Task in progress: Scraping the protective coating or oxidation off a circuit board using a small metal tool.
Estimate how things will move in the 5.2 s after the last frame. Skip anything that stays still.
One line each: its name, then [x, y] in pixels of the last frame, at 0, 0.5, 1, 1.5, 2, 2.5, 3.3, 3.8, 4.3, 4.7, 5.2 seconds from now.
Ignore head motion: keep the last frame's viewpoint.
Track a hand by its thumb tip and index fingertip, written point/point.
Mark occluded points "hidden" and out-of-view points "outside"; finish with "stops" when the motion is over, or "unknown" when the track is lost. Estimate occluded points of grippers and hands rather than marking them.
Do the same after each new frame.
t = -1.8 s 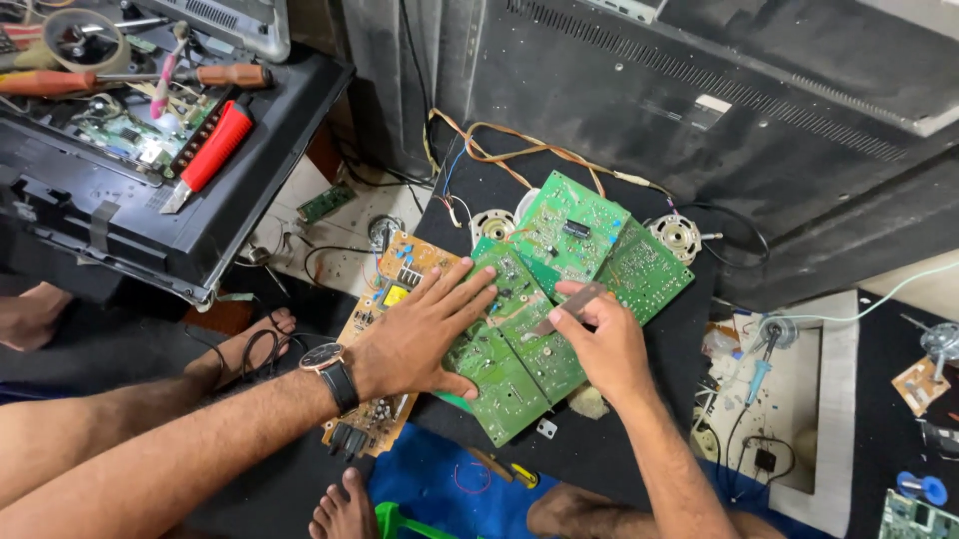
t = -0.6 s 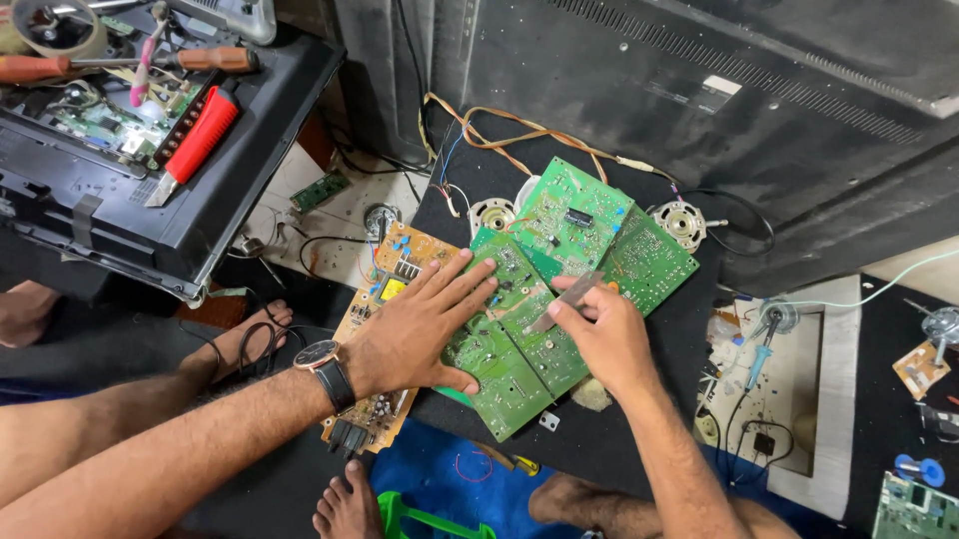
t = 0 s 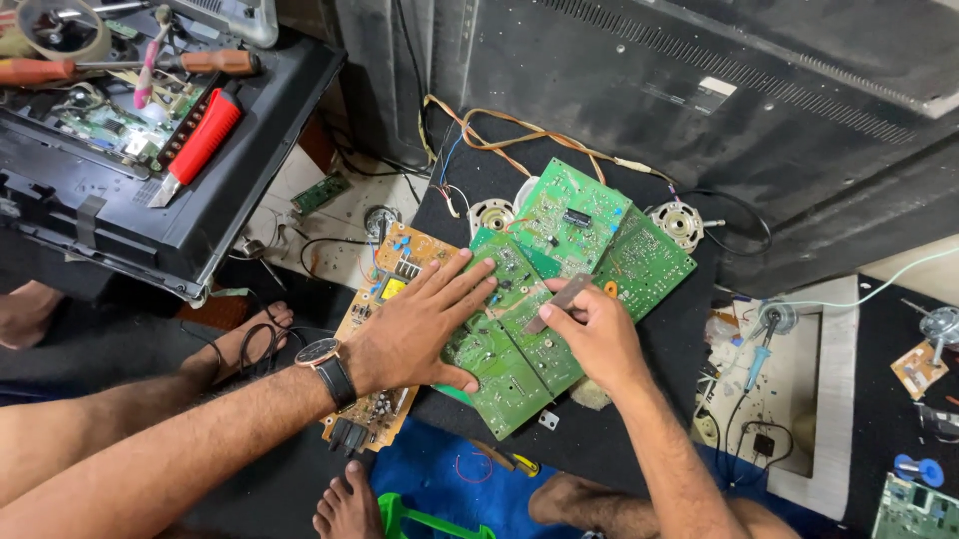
right hand: [542, 312]/[546, 310] [540, 314]/[546, 315] [536, 315]/[543, 318] [532, 314]/[537, 314] [526, 318]/[532, 320] [528, 320]/[534, 319] [534, 319]/[536, 314] [534, 317]/[536, 317] [538, 324]/[544, 321] [539, 323]/[544, 320] [529, 330]/[535, 329]

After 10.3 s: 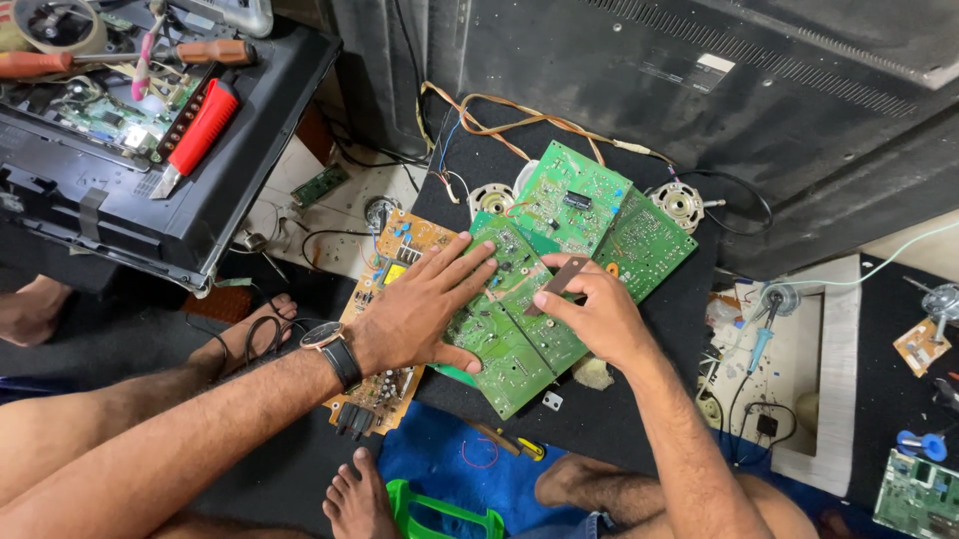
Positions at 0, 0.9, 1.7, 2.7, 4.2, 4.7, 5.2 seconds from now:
flat metal scraper blade: [556, 286] [552, 288] [556, 286] [557, 279] [566, 277] [605, 265] [616, 295]
right hand: [537, 300]/[539, 302] [536, 303]/[540, 306] [538, 301]/[542, 307] [538, 299]/[543, 302] [548, 291]/[552, 304] [588, 276]/[601, 283] [593, 312]/[596, 311]

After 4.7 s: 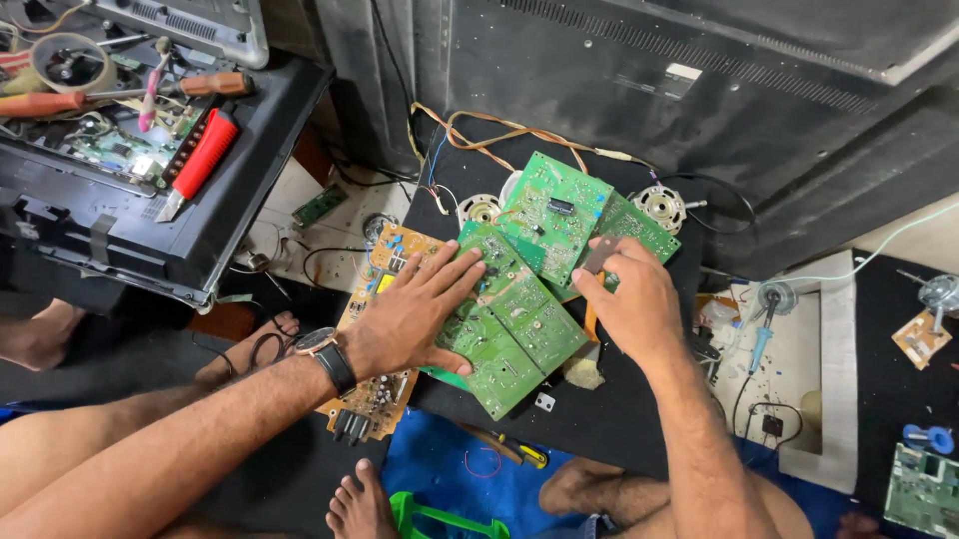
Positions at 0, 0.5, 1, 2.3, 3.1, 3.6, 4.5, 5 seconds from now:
flat metal scraper blade: [592, 265] [603, 293] [593, 315] [587, 299] [579, 291] [581, 289] [583, 288] [574, 298]
right hand: [575, 276]/[589, 283] [581, 311]/[585, 311] [579, 330]/[584, 330] [582, 303]/[581, 302] [572, 297]/[577, 305] [574, 296]/[580, 304] [573, 293]/[581, 303] [564, 300]/[569, 310]

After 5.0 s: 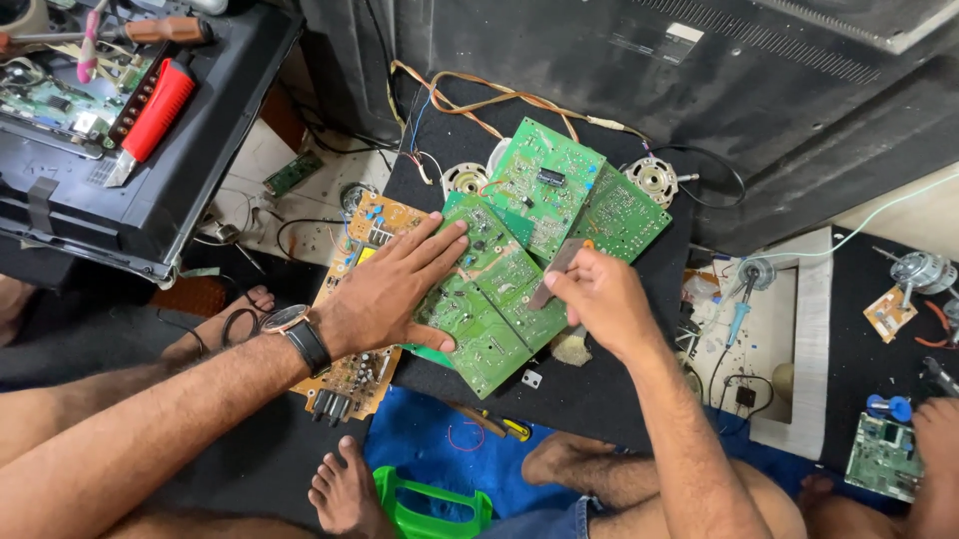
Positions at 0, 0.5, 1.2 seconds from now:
flat metal scraper blade: [554, 274] [551, 276] [579, 285]
left hand: [456, 358]/[467, 238] [455, 360]/[465, 238] [442, 338]/[453, 229]
right hand: [544, 276]/[550, 286] [541, 281]/[547, 291] [567, 284]/[568, 281]

